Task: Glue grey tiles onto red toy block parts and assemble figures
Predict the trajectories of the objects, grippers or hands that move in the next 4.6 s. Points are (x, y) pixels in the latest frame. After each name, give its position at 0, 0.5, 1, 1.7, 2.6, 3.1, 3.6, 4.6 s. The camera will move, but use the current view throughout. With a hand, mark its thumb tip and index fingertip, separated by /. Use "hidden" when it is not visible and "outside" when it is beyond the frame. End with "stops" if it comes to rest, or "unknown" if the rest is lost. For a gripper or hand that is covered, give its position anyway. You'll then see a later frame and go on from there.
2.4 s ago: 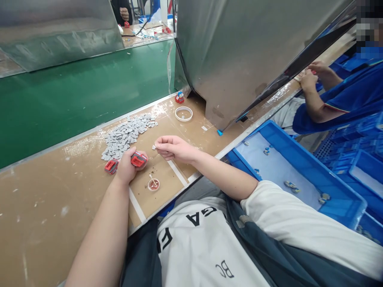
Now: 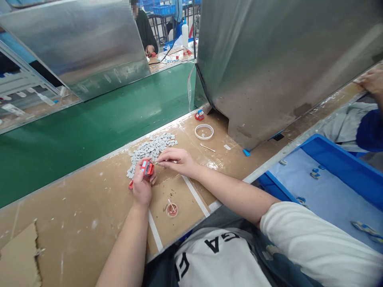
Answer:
small grey tile: (157, 163) (156, 167) (156, 165) (154, 167) (152, 167) (154, 168) stops
right hand: (157, 165)/(155, 166) (157, 168)/(157, 167) (156, 166)/(154, 166) (154, 167)/(154, 167) (154, 169)/(153, 171) (155, 170)/(156, 169) (153, 174)/(157, 179) (154, 173)/(153, 169)

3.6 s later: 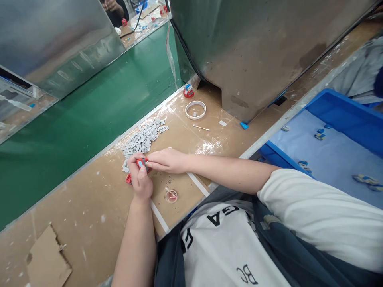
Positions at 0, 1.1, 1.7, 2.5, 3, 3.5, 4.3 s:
small grey tile: (145, 163) (143, 163) (145, 151) (145, 160) stops
left hand: (143, 165)/(141, 158) (141, 163)/(138, 158) (138, 162)/(133, 156) (142, 161)/(140, 155) (143, 161)/(140, 157) (143, 163)/(139, 159) unknown
right hand: (145, 166)/(151, 170) (144, 166)/(144, 162) (146, 153)/(144, 151) (145, 160)/(146, 161) (145, 160)/(146, 161) (143, 163)/(150, 162) (144, 162)/(152, 165)

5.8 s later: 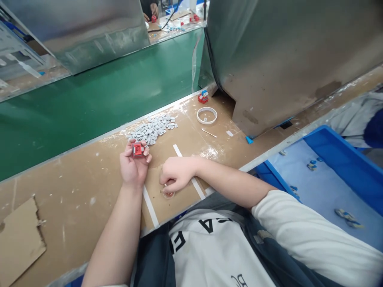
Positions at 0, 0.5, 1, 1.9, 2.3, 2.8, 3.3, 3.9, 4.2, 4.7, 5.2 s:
red toy block body: (138, 150) (147, 147) (158, 151) (160, 154) stops
white cotton swab: (166, 186) (163, 190) (166, 160) (165, 145) (166, 145) (165, 186) (167, 146) (163, 145) stops
left hand: (134, 148)/(133, 142) (152, 150)/(146, 139) (168, 159)/(157, 146) (171, 160)/(160, 148) (171, 161)/(160, 148) (168, 160)/(158, 149) (170, 160)/(159, 150) stops
right hand: (163, 193)/(175, 183) (166, 189)/(175, 189) (160, 153)/(174, 155) (163, 144)/(172, 148) (161, 143)/(173, 147) (167, 187)/(175, 180) (164, 140)/(178, 144) (161, 140)/(173, 144) (163, 143)/(175, 144) (161, 140)/(174, 144) (161, 146)/(173, 147)

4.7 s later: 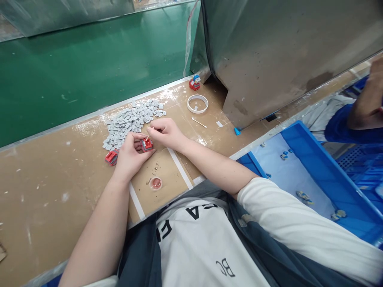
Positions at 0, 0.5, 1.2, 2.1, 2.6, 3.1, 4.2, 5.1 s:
red toy block body: (147, 145) (146, 144) (147, 144) (147, 145) (146, 144) (129, 138) (127, 137) (134, 139)
white cotton swab: (149, 135) (150, 136) (151, 134) (150, 139) (151, 136) (154, 178) stops
left hand: (158, 150)/(144, 139) (158, 150)/(144, 139) (157, 150)/(144, 139) (157, 150)/(143, 140) (157, 150)/(144, 139) (145, 139)/(126, 132) (141, 139)/(128, 124) (148, 141)/(138, 129)
right hand: (147, 128)/(162, 133) (147, 135)/(160, 137) (149, 130)/(163, 132) (145, 135)/(161, 138) (147, 134)/(162, 137) (149, 185)/(166, 174) (155, 111)/(158, 113) (179, 103)/(177, 109)

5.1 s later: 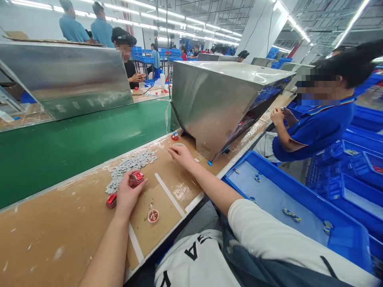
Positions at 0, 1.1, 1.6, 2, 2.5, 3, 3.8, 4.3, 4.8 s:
blue, yellow and grey toy head piece: hidden (255, 198) (259, 179) (176, 160) (153, 160) (146, 161) (146, 171) (144, 178) (143, 177)
right hand: (168, 150)/(167, 154) (249, 192)/(251, 193) (267, 175)/(257, 177) (172, 158)/(167, 159) (149, 153)/(144, 158) (144, 166)/(142, 162) (145, 175)/(134, 168) (141, 185)/(133, 176) (139, 188)/(134, 165)

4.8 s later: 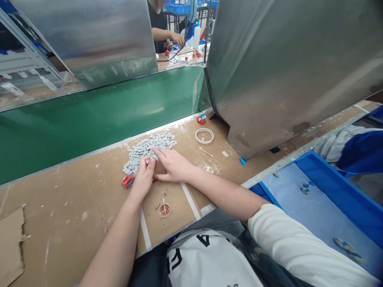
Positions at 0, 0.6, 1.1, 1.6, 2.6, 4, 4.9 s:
red toy block body: (148, 163) (157, 172) (157, 181) (162, 194) (162, 191) (161, 186) (161, 186)
blue, yellow and grey toy head piece: (157, 165) (156, 164) (156, 173) (160, 184) (161, 181) (160, 177) (160, 178)
left hand: (154, 158)/(154, 162) (158, 173)/(153, 162) (164, 183)/(150, 180) (170, 208)/(154, 191) (168, 195)/(158, 185) (166, 190)/(150, 189) (166, 190)/(151, 188)
right hand: (153, 174)/(149, 148) (156, 179)/(145, 155) (160, 184)/(160, 169) (158, 201)/(168, 184) (160, 200)/(170, 182) (156, 192)/(169, 180) (157, 192)/(169, 180)

